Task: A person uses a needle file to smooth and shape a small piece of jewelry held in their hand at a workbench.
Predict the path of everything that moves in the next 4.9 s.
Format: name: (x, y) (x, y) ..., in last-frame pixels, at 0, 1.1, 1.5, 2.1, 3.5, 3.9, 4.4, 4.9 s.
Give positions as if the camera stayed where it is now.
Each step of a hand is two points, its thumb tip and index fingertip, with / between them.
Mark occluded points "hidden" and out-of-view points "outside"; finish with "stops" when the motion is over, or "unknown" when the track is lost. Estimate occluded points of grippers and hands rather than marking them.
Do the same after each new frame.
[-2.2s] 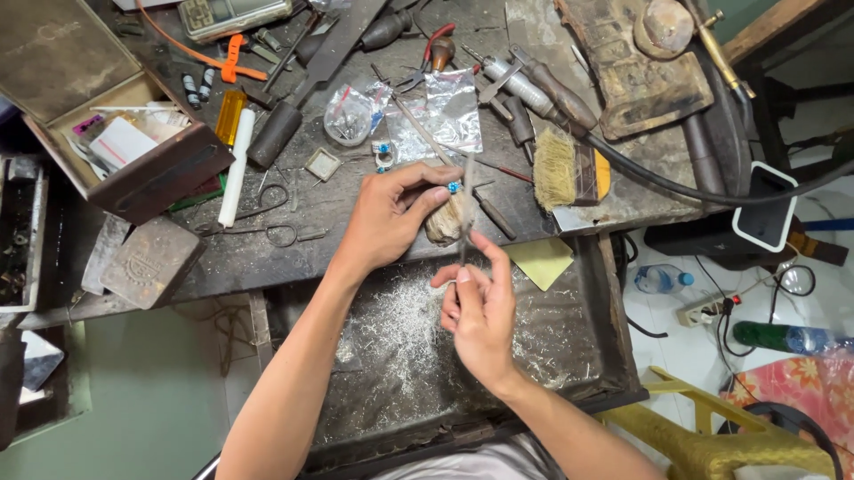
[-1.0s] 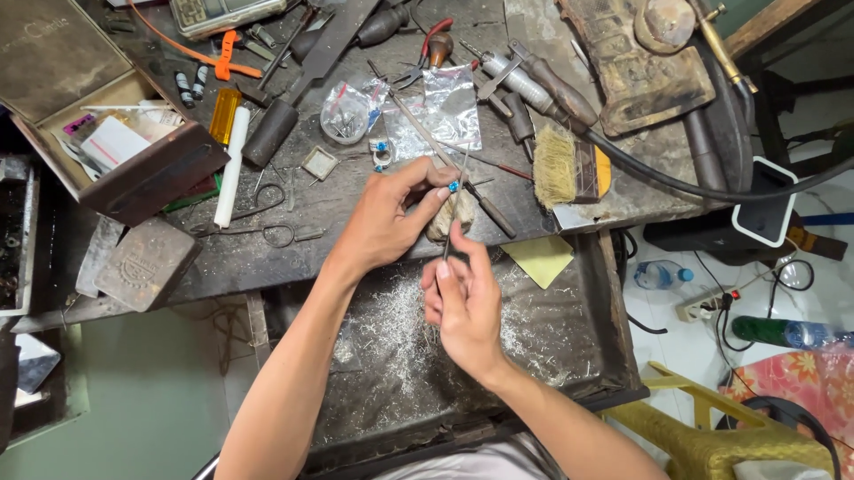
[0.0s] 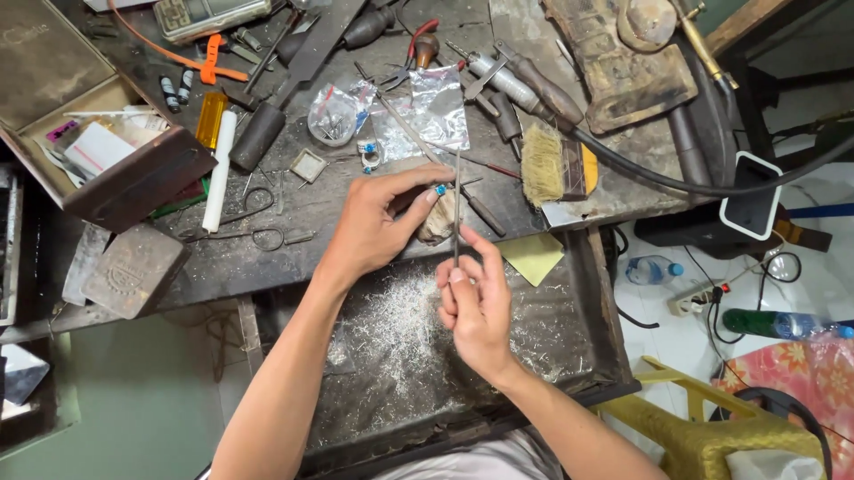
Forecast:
thin needle file: (456, 227) (464, 227) (449, 227) (439, 231) (446, 232) (437, 202) (435, 217) (436, 229)
left hand: (433, 192)/(453, 175) (436, 192)/(447, 173) (429, 196)/(432, 188) (431, 196)/(432, 199) stops
right hand: (457, 275)/(461, 229) (473, 272)/(470, 231) (455, 277)/(455, 234) (437, 280)/(426, 257) (437, 273)/(432, 252) (435, 247)/(422, 230) (425, 264)/(416, 248) (426, 274)/(417, 259)

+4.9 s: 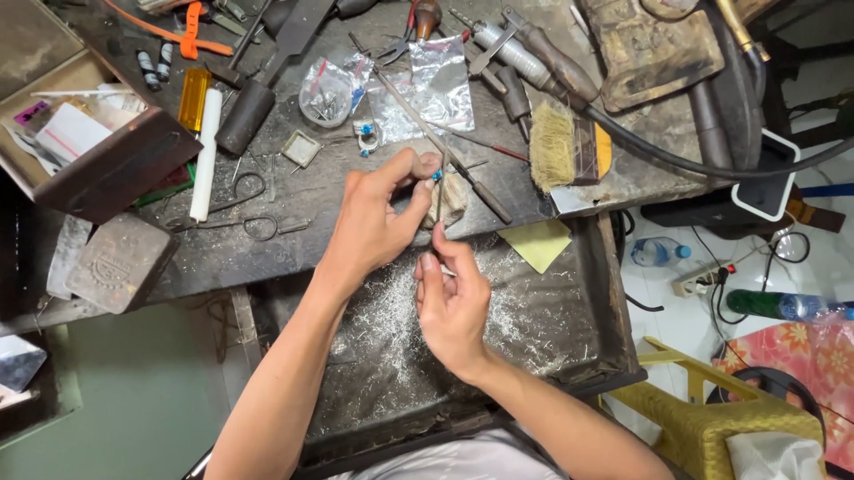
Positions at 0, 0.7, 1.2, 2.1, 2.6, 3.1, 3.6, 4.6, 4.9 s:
thin needle file: (439, 216) (440, 192) (440, 216) (434, 210) (437, 205) (441, 204) (446, 208) (445, 189) (441, 187)
right hand: (429, 263)/(419, 247) (436, 242)/(423, 227) (431, 264)/(419, 252) (418, 259)/(410, 244) (424, 255)/(416, 241) (435, 249)/(423, 233) (442, 255)/(428, 242) (445, 232)/(431, 221) (437, 230)/(422, 221)

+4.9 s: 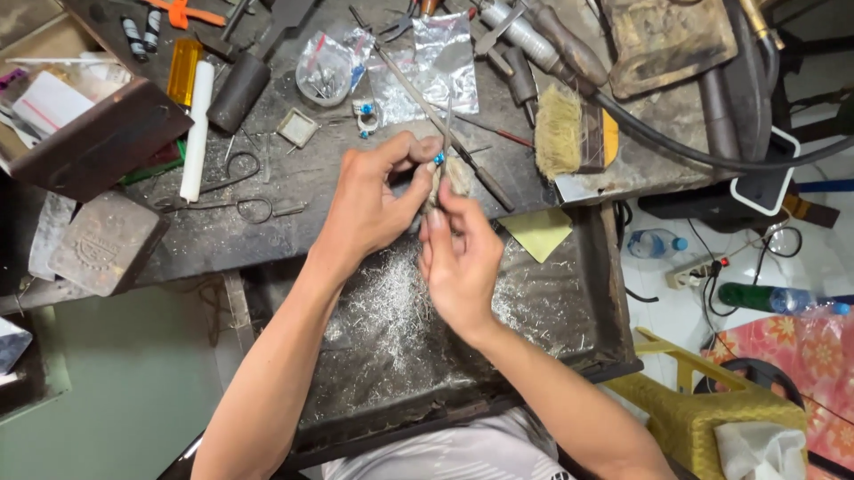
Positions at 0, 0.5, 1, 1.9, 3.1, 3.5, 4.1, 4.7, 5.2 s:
silver ring with blue stone: (438, 159) (438, 158) (438, 158) (436, 159) (436, 159) (437, 156) (432, 156) (455, 187) (475, 214)
thin needle file: (442, 172) (435, 200) (435, 183) (428, 201) (491, 167) (494, 169) (470, 186) (470, 195) (481, 202)
left hand: (430, 171)/(436, 167) (433, 167)/(436, 166) (431, 169)/(435, 165) (430, 170)/(431, 170) (441, 166)/(444, 157) (438, 165)/(445, 151) (434, 160)/(446, 145) (463, 192)/(456, 182) (486, 216)/(466, 221)
right hand: (437, 217)/(422, 206) (421, 248)/(410, 234) (418, 237)/(410, 218) (409, 249)/(404, 230) (493, 214)/(484, 173) (472, 226)/(494, 172) (479, 227)/(477, 189) (480, 229)/(473, 199) (496, 244)/(485, 214)

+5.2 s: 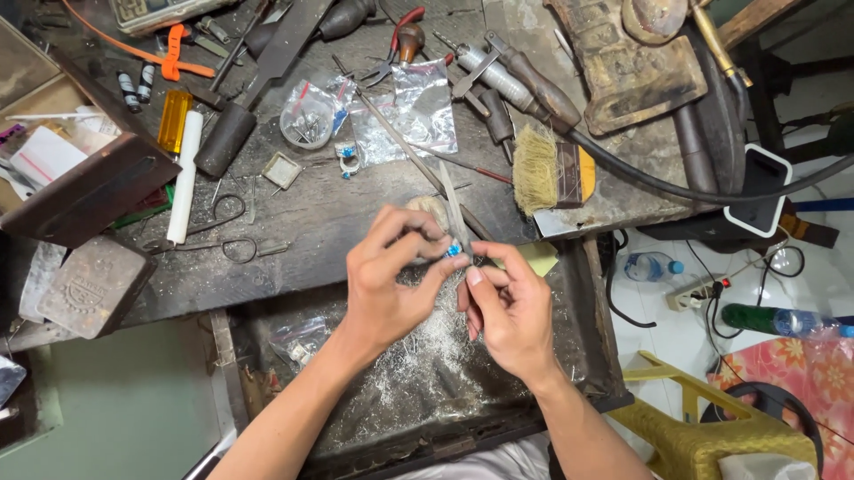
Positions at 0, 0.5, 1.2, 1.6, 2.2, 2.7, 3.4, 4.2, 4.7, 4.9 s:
thin needle file: (462, 236) (459, 253) (457, 271) (458, 269) (459, 268) (459, 262) (462, 262) (462, 256) (461, 250) (460, 264)
left hand: (464, 251)/(444, 257) (449, 236)/(428, 249) (460, 233)/(433, 253) (462, 234)/(437, 250) stops
right hand: (477, 277)/(466, 247) (462, 298)/(463, 261) (455, 318)/(449, 300) (458, 308)/(447, 304) (463, 308)/(448, 303) (454, 298)/(446, 297) (469, 300)/(452, 300) (473, 287)/(456, 287) (459, 283)/(445, 277) (461, 296)/(444, 293)

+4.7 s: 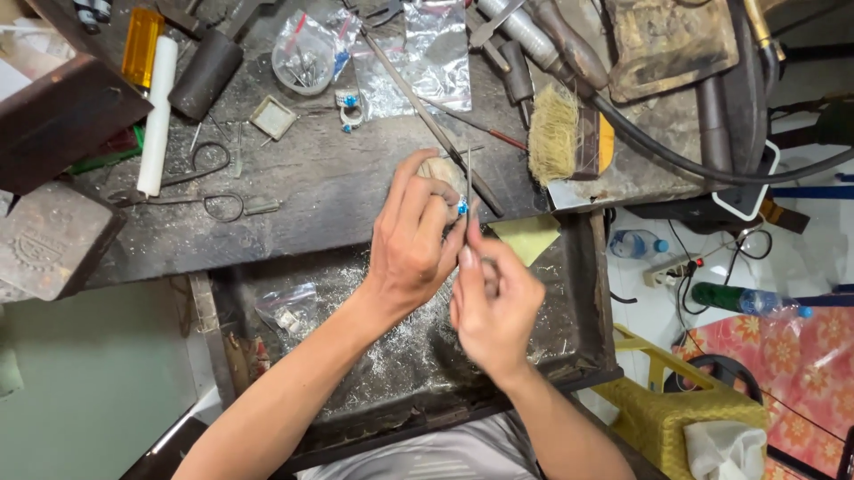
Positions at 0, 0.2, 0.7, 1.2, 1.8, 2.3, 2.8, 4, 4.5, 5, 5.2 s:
thin needle file: (470, 220) (465, 235) (466, 230) (467, 241) (466, 215) (473, 232) (463, 207) (467, 208) (467, 232) (464, 221) (466, 222)
right hand: (466, 255)/(451, 249) (465, 269)/(448, 265) (463, 267)/(447, 257) (468, 283)/(450, 276) (473, 250)/(458, 251) (480, 268)/(464, 269) (474, 241)/(455, 236) (459, 252)/(448, 242) (459, 273)/(447, 279) (458, 263)/(443, 255) (457, 264)/(443, 254)

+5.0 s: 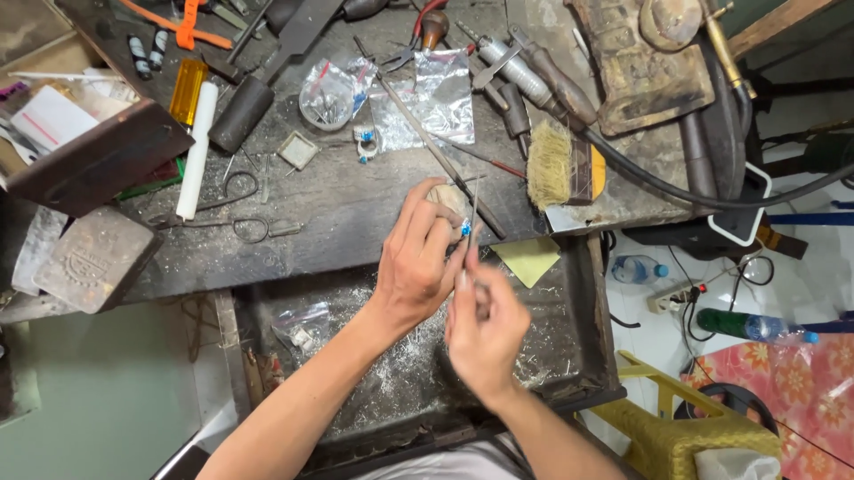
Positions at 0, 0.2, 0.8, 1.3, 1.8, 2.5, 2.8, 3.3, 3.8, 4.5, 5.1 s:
thin needle file: (470, 243) (471, 244) (471, 263) (471, 222) (477, 239) (484, 236) (480, 231) (481, 247) (471, 225) (475, 233) (473, 254)
right hand: (464, 282)/(450, 274) (463, 283)/(450, 273) (464, 306)/(456, 303) (476, 260)/(461, 255) (489, 274)/(472, 272) (499, 264)/(480, 258) (493, 253)/(476, 252) (494, 280)/(479, 279) (480, 260)/(462, 251) (472, 266)/(463, 257) (460, 289)/(451, 303)

